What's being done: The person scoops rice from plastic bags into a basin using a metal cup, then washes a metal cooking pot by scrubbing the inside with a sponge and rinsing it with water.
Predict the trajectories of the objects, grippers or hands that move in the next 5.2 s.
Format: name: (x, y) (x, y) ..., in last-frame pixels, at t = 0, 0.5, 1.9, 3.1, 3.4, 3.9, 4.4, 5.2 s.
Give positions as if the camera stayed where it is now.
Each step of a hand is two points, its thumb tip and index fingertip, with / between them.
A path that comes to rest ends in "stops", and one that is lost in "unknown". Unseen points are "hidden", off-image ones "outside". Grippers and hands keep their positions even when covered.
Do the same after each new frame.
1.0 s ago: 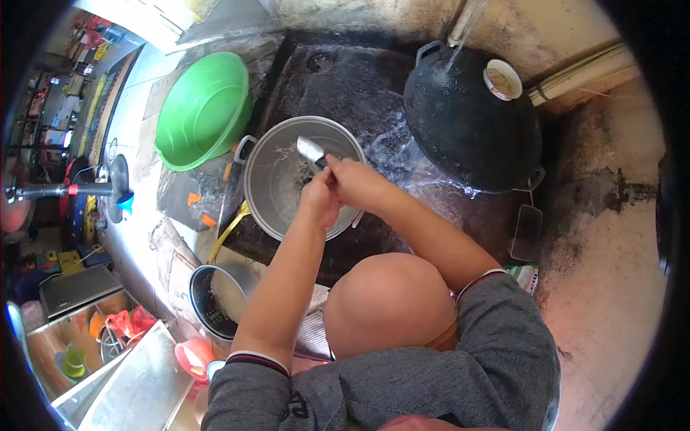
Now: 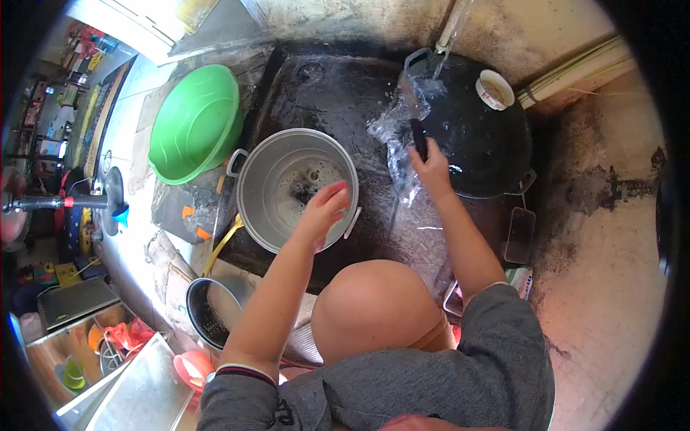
black-handled knife: (415, 121) (303, 195) (206, 137) (213, 128) stops
large aluminium cooking pot: (296, 191) (296, 191) (296, 191) (315, 182) (331, 183) (333, 185) (346, 176) (338, 189)
small white plastic tub: (495, 89) (495, 89) (478, 139) (409, 101) (438, 137) (312, 107) (456, 130) (398, 95)
left hand: (342, 191)/(343, 185) (297, 187)/(310, 191) (203, 160)/(190, 157) (316, 241)/(342, 222) (294, 226)/(308, 217) (302, 191)/(298, 164) (314, 196)/(312, 169) (345, 197)/(329, 185)
right hand: (408, 152)/(418, 143) (432, 141)/(436, 140) (492, 147)/(502, 146) (429, 117)/(438, 94) (451, 145)/(457, 139) (329, 123)/(338, 109) (459, 140)/(471, 133) (416, 105)/(424, 96)

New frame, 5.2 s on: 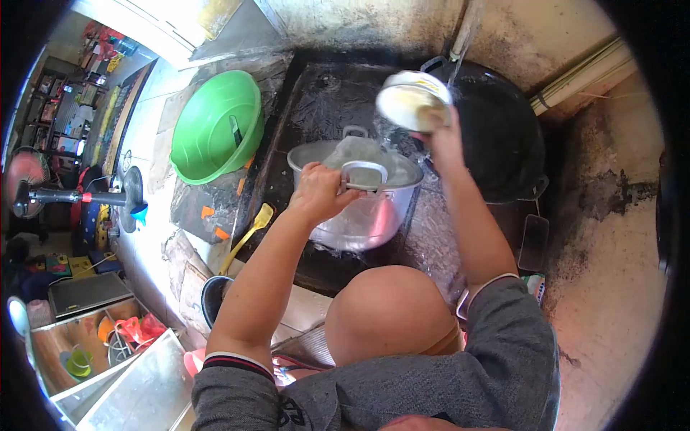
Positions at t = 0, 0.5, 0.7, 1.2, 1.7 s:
large aluminium cooking pot: (356, 192) (343, 206) (350, 189) (339, 162) (314, 168)
small white plastic tub: (413, 101) (470, 148) (440, 130) (383, 64) (476, 147)
left hand: (363, 198)/(348, 187) (315, 163)/(306, 180) (317, 155)/(307, 180) (295, 152)/(296, 159) (244, 212)/(262, 199)
right hand: (430, 111)/(438, 103) (476, 160)/(488, 153) (445, 145)/(442, 136) (403, 81)/(410, 58) (487, 160)/(498, 148)

